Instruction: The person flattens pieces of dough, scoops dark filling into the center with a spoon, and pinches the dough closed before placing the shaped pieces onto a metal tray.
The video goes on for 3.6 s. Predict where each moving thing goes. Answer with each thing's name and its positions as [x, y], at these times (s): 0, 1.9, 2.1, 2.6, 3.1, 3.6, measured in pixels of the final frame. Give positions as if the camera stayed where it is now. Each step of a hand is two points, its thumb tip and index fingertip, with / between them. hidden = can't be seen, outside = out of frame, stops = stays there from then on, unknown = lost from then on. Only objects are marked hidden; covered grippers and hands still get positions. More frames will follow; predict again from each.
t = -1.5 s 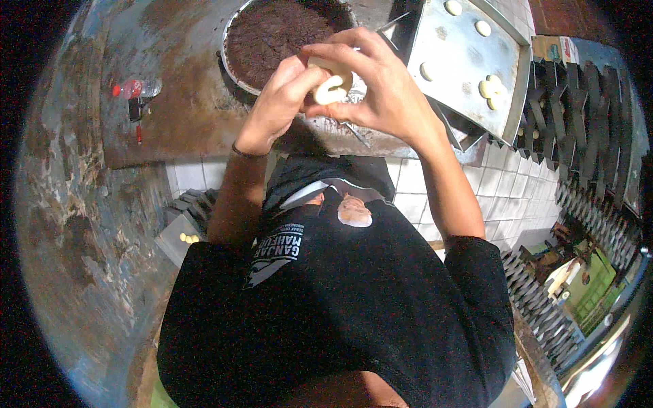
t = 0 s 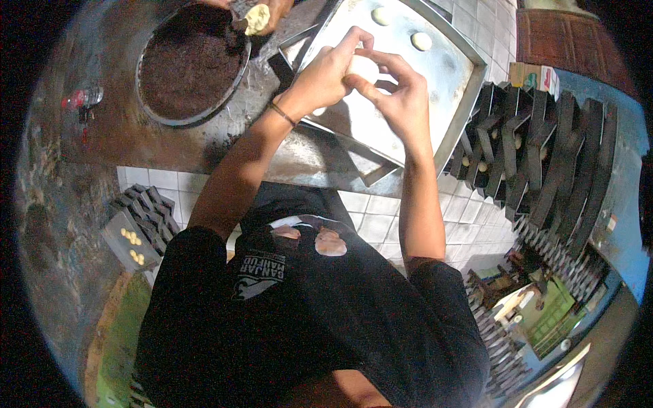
filled pale dough bun: [362, 69] [349, 45] stops
flat pale dough piece: hidden [380, 102] [281, 67] [198, 118] [141, 128] [124, 136]
metal spoon: [225, 160] [225, 160] [225, 160] [225, 160] [213, 121] [205, 89]
left hand: [363, 79]/[366, 42] [379, 61]/[381, 92] [241, 26]/[282, 50] [197, 130]/[186, 100] [151, 135]/[151, 131] [137, 133]/[135, 131]
right hand: [354, 81]/[364, 57] [371, 112]/[379, 101] [280, 51]/[285, 52] [205, 79]/[217, 82] [243, 130]/[238, 119] [231, 88]/[236, 89]

